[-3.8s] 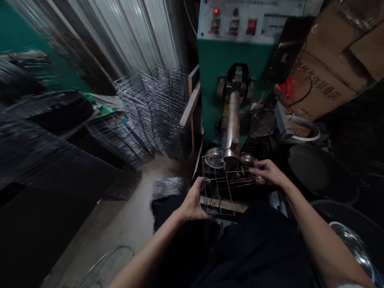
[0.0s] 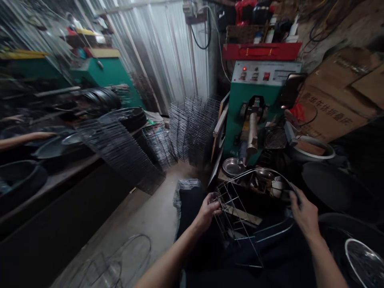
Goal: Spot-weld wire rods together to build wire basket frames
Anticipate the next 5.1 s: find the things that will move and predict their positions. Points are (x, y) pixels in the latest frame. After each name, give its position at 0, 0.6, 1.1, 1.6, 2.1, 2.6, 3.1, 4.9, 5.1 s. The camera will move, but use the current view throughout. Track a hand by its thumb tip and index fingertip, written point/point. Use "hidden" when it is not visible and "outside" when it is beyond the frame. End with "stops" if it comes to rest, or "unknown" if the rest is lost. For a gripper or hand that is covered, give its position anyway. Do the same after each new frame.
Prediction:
wire basket frame with arched handle: (249, 214) (245, 234) (243, 231) (246, 239) (248, 242) (249, 235) (251, 230) (250, 230) (254, 236)
left hand: (219, 203)/(219, 196) (201, 223)/(200, 213) (235, 173)/(236, 174) (235, 172)/(235, 173) (237, 174)/(235, 175) (237, 170)/(234, 172) (235, 167)/(234, 169) (237, 167)/(235, 170) (228, 180)/(226, 182)
right hand: (292, 194)/(291, 185) (261, 182)/(258, 183) (256, 177)/(252, 175) (263, 178)/(258, 176) (263, 180)/(260, 180) (260, 178)/(258, 176) (259, 174)/(256, 173) (259, 174)/(256, 177) (274, 184)/(269, 190)

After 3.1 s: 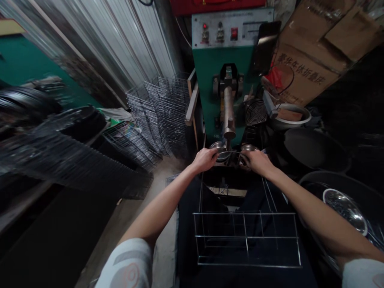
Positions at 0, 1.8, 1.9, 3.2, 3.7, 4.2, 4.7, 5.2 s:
wire basket frame with arched handle: (243, 214) (242, 215) (245, 223) (224, 185) (221, 184) (221, 173) (216, 172) (213, 169)
left hand: (218, 155)/(216, 157) (219, 156)/(217, 159) (210, 173)/(210, 175) (213, 247)/(208, 195) (219, 234)/(207, 190) (213, 202)/(201, 174) (206, 199)/(199, 174) (205, 194)/(195, 170)
right hand: (242, 156)/(240, 155) (243, 157)/(241, 160) (258, 166)/(254, 171) unknown

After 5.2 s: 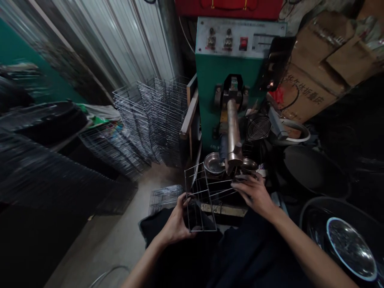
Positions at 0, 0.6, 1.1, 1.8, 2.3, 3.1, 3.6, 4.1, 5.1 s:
wire basket frame with arched handle: (211, 196) (209, 192) (208, 188) (209, 183) (207, 200) (203, 185) (198, 179) (196, 173) (193, 164)
left hand: (198, 228)/(189, 194) (194, 224)/(186, 191) (193, 219)/(186, 186) (195, 212)/(189, 179) (192, 243)/(183, 199) (194, 240)/(181, 189) (184, 235)/(171, 180) (186, 227)/(169, 173) (181, 217)/(170, 164)
right hand: (238, 188)/(232, 186) (233, 185)/(229, 184) (235, 180)/(233, 180) (345, 228)/(344, 222) (337, 246)/(341, 251) (254, 202)/(247, 196) (237, 191)/(228, 189) (235, 186)/(226, 184) (239, 178)/(233, 179)

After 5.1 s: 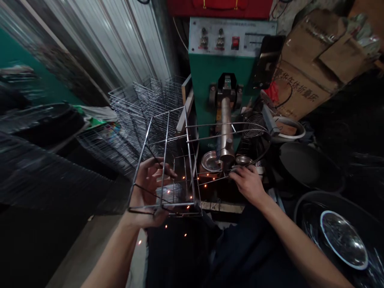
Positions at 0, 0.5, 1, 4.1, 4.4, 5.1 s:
wire basket frame with arched handle: (186, 160) (185, 148) (182, 149) (210, 203) (211, 202) (212, 196)
short wire rod: hidden hidden hidden hidden (285, 172) (258, 194)
left hand: (172, 208)/(162, 159) (175, 186)/(166, 144) (171, 188)/(165, 147) (204, 246)/(190, 200) (203, 245)/(189, 199) (206, 233)/(196, 194)

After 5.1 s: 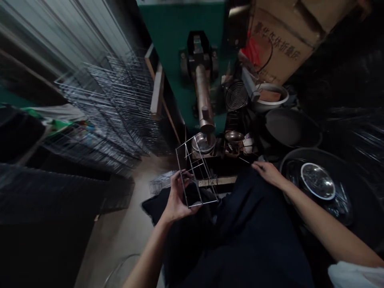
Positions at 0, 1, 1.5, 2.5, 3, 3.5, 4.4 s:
wire basket frame with arched handle: (201, 170) (203, 164) (203, 160) (205, 153) (206, 152) (206, 150) (207, 149)
short wire rod: (246, 162) (234, 153) (221, 151) hidden hidden hidden hidden
left hand: (200, 202)/(184, 172) (201, 200)/(180, 165) (201, 189)/(183, 160) (202, 177)/(189, 152) (203, 174)/(189, 150) stops
right hand: (252, 165)/(253, 171) (237, 150)/(244, 155) (224, 148)/(232, 152) (222, 140)/(229, 144) (224, 139)/(229, 142) (223, 138)/(229, 141) (230, 134)/(239, 138)

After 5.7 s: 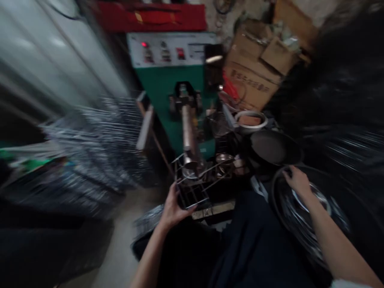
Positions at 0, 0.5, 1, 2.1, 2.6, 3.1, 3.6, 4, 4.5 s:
wire basket frame with arched handle: (195, 182) (194, 184) (194, 186) (203, 195) (203, 191) (204, 187) stops
right hand: (280, 170)/(283, 171) (313, 230)/(312, 223) (357, 210)/(360, 206) (231, 166)/(239, 172) (228, 160)/(235, 164) (227, 159)/(232, 163) (227, 158)/(230, 162) (227, 159)/(235, 164) (227, 159)/(233, 164)

